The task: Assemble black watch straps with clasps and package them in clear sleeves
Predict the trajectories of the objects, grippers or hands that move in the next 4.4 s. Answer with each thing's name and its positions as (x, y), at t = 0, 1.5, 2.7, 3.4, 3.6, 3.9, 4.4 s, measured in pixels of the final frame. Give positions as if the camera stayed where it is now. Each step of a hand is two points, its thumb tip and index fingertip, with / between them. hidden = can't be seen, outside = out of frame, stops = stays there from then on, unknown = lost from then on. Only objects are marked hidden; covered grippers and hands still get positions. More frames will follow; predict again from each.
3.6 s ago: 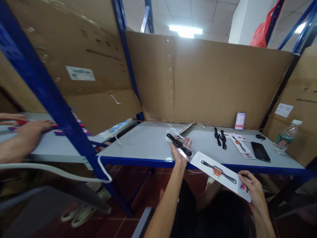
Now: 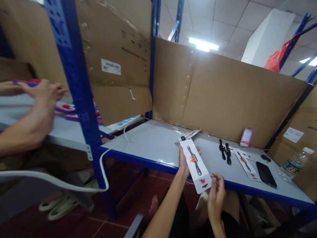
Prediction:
white printed backing card: (195, 164) (196, 158) (190, 147) stops
clear plastic blister sleeve: hidden hidden hidden (213, 134) (216, 130) (218, 138) (199, 153)
left hand: (181, 146)/(193, 144) (193, 146)/(204, 152) (203, 155)/(203, 156) (207, 154)/(205, 158) (206, 154)/(204, 157) (204, 149)/(204, 149) (197, 144)/(203, 144)

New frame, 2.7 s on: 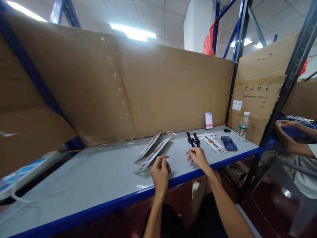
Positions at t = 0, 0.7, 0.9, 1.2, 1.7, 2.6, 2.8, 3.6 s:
black strap-shaped tool: (191, 139) (191, 139) (191, 139) (191, 139) (191, 139) (189, 141) (189, 141) (169, 148)
clear plastic blister sleeve: hidden (179, 128) (179, 125) (178, 133) (163, 158) (165, 163) (165, 164) (167, 162)
left hand: (166, 158)/(169, 158) (171, 154)/(172, 158) (171, 155)/(171, 158) (164, 152)/(168, 150) (157, 150)/(166, 146) (156, 153)/(165, 148) (156, 153)/(166, 148) (159, 152)/(163, 147)
right hand: (188, 150)/(186, 154) (192, 125)/(191, 126) (192, 121)/(191, 121) (190, 141)/(191, 143) (180, 178)/(179, 179) unknown

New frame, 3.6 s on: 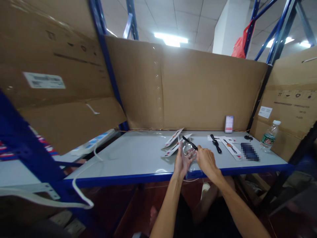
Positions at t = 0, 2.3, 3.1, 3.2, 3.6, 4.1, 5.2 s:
black strap-shaped tool: (191, 143) (187, 155) stops
clear plastic blister sleeve: (187, 155) (190, 162) stops
black strap-shaped tool: (215, 143) (215, 143) (215, 143) (215, 145) (210, 143) (210, 147) (207, 148)
left hand: (182, 146)/(185, 142) (185, 148)/(191, 147) (184, 148)/(188, 145) (184, 148)/(188, 145) (184, 149)/(189, 144) (184, 149)/(190, 146) (183, 146)/(188, 144)
right hand: (198, 152)/(197, 152) (200, 135)/(199, 134) (219, 149)/(221, 148) (219, 151)/(221, 149) (214, 152)/(213, 148) (213, 155)/(213, 152) (237, 157)/(240, 159)

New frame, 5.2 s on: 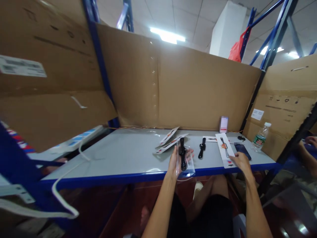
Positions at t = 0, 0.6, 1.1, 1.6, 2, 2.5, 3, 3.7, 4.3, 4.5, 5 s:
black strap-shaped tool: (182, 153) (182, 153) (182, 147) (181, 152) (181, 152) (180, 153) (181, 152) (182, 152) (180, 150) (181, 146) (174, 138)
clear plastic blister sleeve: (186, 161) (182, 161) (184, 148) (185, 155) (185, 156) (184, 158) (184, 157) (185, 156) (184, 151) (184, 146) (176, 136)
white printed backing card: (226, 149) (202, 173) (192, 189) (204, 212) (204, 217) (194, 219) (202, 214) (197, 211) (191, 197) (188, 186) (185, 164)
right hand: (230, 156)/(233, 158) (210, 179)/(213, 183) (194, 185)/(188, 184) (202, 209)/(197, 199) (199, 194)/(201, 202) (193, 197)/(193, 206) (198, 194)/(199, 200) (196, 188)/(194, 196) outside (187, 211)/(183, 209) (191, 187)/(192, 200)

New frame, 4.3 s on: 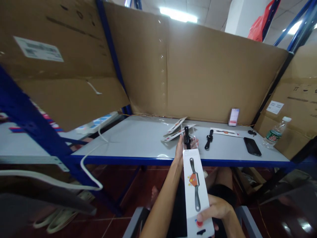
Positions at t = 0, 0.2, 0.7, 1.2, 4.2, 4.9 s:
black strap-shaped tool: (187, 139) (188, 136) (182, 127) hidden hidden hidden
clear plastic blister sleeve: (191, 141) (191, 136) (184, 126) hidden hidden hidden
white printed backing card: (196, 185) (193, 175) (191, 154) (186, 142) (198, 129) (198, 129)
clear plastic blister sleeve: hidden hidden hidden hidden (163, 116) (222, 163)
left hand: (183, 134)/(192, 134) (184, 134)/(194, 137) (180, 135)/(191, 135) (179, 135)/(191, 136) (157, 116)/(150, 107) (213, 203)/(224, 200)
right hand: (198, 224)/(193, 223) (191, 198)/(188, 195) (196, 176)/(197, 188) (193, 159)/(191, 171) (200, 191)/(198, 197) (221, 174)/(213, 168)

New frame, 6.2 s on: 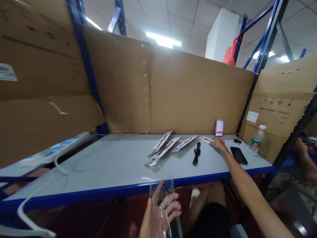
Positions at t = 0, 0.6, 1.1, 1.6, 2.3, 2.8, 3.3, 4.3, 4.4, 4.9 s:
black strap-shaped tool: (197, 153) (197, 153) (197, 153) (197, 153) (200, 152) (199, 194) (199, 201) (203, 212) (202, 212) (213, 205)
clear plastic blister sleeve: (165, 209) (166, 219) (133, 224) (134, 223) (163, 222) (172, 217) (178, 219) (205, 226) (204, 227) (195, 213)
white printed backing card: (210, 141) (216, 156) (206, 175) (217, 152) stops
left hand: (153, 195)/(162, 182) (151, 196)/(162, 180) (95, 219)/(118, 189) (107, 210)/(128, 186) (142, 198)/(156, 180) (157, 195)/(169, 182) (164, 195)/(174, 183) (195, 200)/(212, 203) (196, 201)/(212, 204) (185, 196)/(195, 189)
right hand: (210, 144)/(214, 142) (220, 163)/(224, 161) (219, 188)/(220, 185) (234, 176)/(234, 174) (202, 158)/(203, 158) (213, 201)/(209, 197) (211, 195)/(210, 196) (203, 178)/(202, 179) (201, 178)/(201, 178) (221, 183)/(225, 190)

